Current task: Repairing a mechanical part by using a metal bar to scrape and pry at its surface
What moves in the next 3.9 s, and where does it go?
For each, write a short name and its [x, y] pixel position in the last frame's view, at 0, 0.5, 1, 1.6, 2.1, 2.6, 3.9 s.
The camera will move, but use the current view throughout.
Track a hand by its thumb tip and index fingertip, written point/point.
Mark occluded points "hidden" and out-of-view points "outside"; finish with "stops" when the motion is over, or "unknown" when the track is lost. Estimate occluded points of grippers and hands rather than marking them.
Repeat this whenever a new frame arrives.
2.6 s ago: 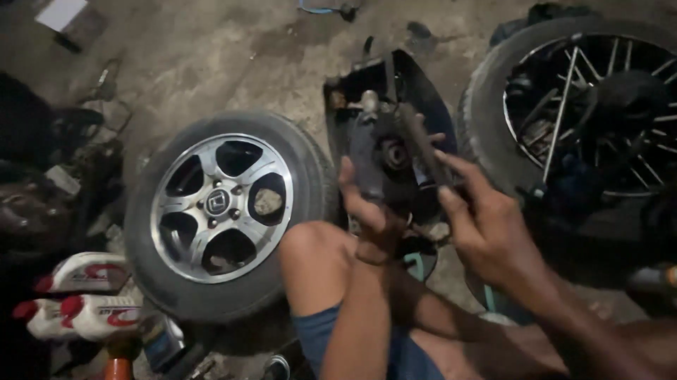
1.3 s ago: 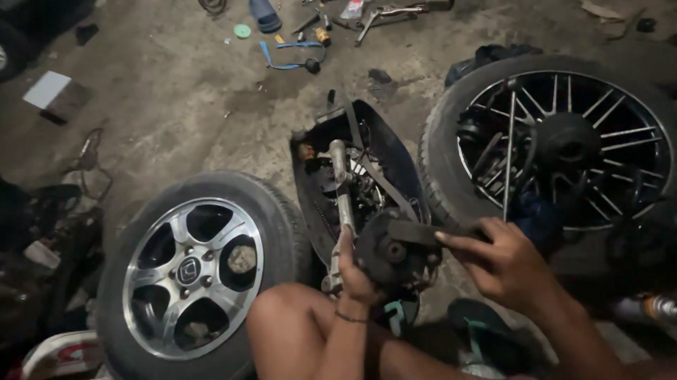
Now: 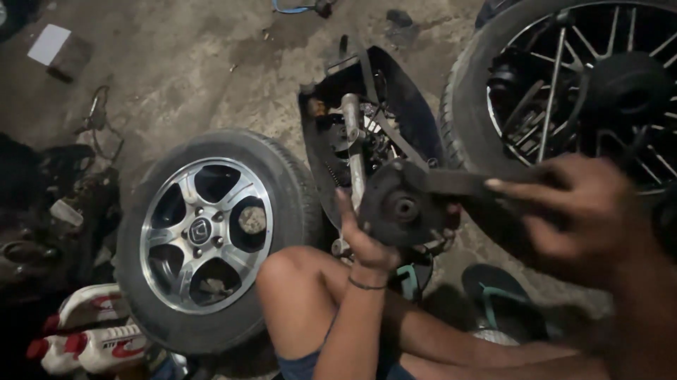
round black strut mount: [404, 207] [406, 199] [406, 184] [402, 188] [406, 189] [411, 193] [406, 198]
flat metal bar: [492, 187] [461, 178] [448, 195] [433, 196] [434, 193] [455, 195] [434, 204]
left hand: [339, 195]/[388, 174] [357, 193]/[391, 171] [367, 187]/[398, 162] [362, 181]/[402, 167] [373, 189]/[404, 168] [373, 191]/[402, 167] [373, 197]/[399, 172]
right hand: [533, 211]/[503, 192] [472, 211]/[462, 172] [448, 229]/[452, 194] [432, 218]/[433, 197] [436, 214]/[433, 191] [454, 234]/[454, 196] [435, 234]/[431, 204]

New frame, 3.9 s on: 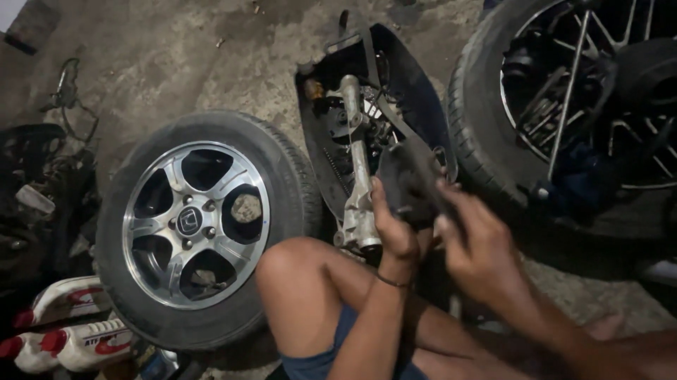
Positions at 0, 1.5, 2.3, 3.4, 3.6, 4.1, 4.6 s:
round black strut mount: [408, 184] [392, 184] [434, 180] [433, 183] [432, 183] [435, 186] [428, 183]
flat metal bar: [439, 190] [442, 199] [482, 176] [473, 195] [488, 176] [531, 157] [485, 215]
left hand: [373, 182]/[400, 155] [359, 182]/[379, 150] [445, 202]/[423, 150] [438, 199]/[421, 158] [441, 200]/[422, 155] [439, 210]/[428, 166] [436, 201]/[418, 157]
right hand: [441, 221]/[436, 190] [460, 241]/[446, 192] [486, 222]/[484, 175] [484, 246]/[473, 200] [494, 216]/[489, 171] [538, 213]/[539, 148] [502, 267]/[490, 213]

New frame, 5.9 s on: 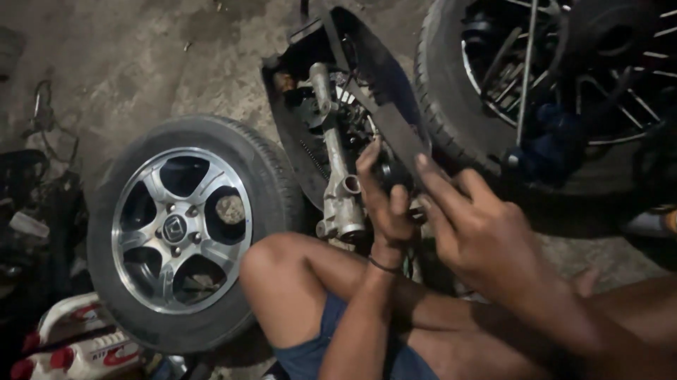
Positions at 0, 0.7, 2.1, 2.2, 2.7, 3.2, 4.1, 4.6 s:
round black strut mount: [396, 172] [400, 169] [401, 179] [406, 183] [404, 189] [415, 190] [413, 188] [419, 190]
flat metal bar: [418, 160] [443, 172] [481, 142] [470, 142] [450, 157] [472, 146] [489, 141] [448, 154]
left hand: [401, 188]/[382, 146] [409, 189]/[390, 147] [359, 170]/[404, 143] [362, 167]/[411, 142] [352, 173]/[390, 151] [373, 169]/[426, 150] [370, 165]/[420, 140] [373, 177]/[407, 157]
right hand: [432, 207]/[421, 163] [459, 222]/[448, 175] [497, 190]/[499, 108] [493, 187]/[485, 125] [468, 174]/[454, 151] [502, 167]/[473, 143] [514, 163]/[495, 137] [471, 175]/[452, 149]

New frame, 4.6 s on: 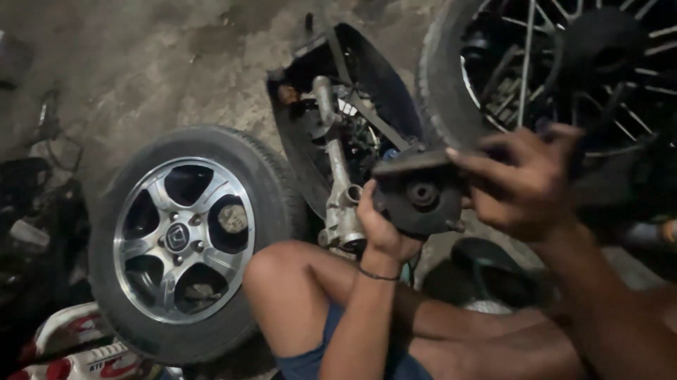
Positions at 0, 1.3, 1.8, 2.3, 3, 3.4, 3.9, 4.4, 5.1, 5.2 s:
flat metal bar: [450, 159] [481, 150] [517, 134] [517, 143] [522, 137] [519, 143] [459, 162] [502, 144] [509, 137] [535, 134]
left hand: [375, 181]/[409, 163] [377, 171]/[426, 157] [370, 171]/[419, 150] [378, 172]/[415, 159] [371, 172]/[427, 156] [374, 171]/[408, 153] [375, 180]/[412, 167] [374, 171]/[421, 158] [372, 169]/[431, 153] [373, 169]/[429, 154]
right hand: [472, 180]/[454, 154] [510, 171]/[485, 145] [540, 161]/[527, 126] [532, 170]/[526, 138] [543, 158]/[531, 128] [545, 175]/[529, 138] [479, 186]/[461, 156] [528, 159]/[510, 138] [533, 157]/[510, 133] [549, 170]/[544, 128]

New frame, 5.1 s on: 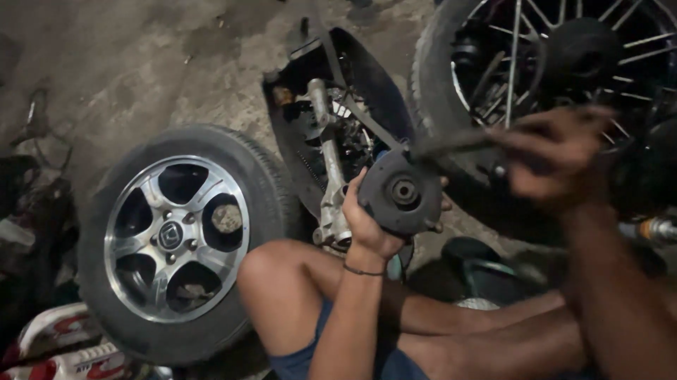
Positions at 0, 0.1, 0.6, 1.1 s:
flat metal bar: [492, 138] [515, 135] [444, 161] [478, 146]
left hand: [363, 169]/[419, 154] [364, 170]/[417, 155] [369, 171]/[423, 155] [355, 170]/[403, 157]
right hand: [514, 157]/[492, 134] [529, 169]/[523, 129] [467, 183]/[450, 157] [498, 168]/[481, 139]

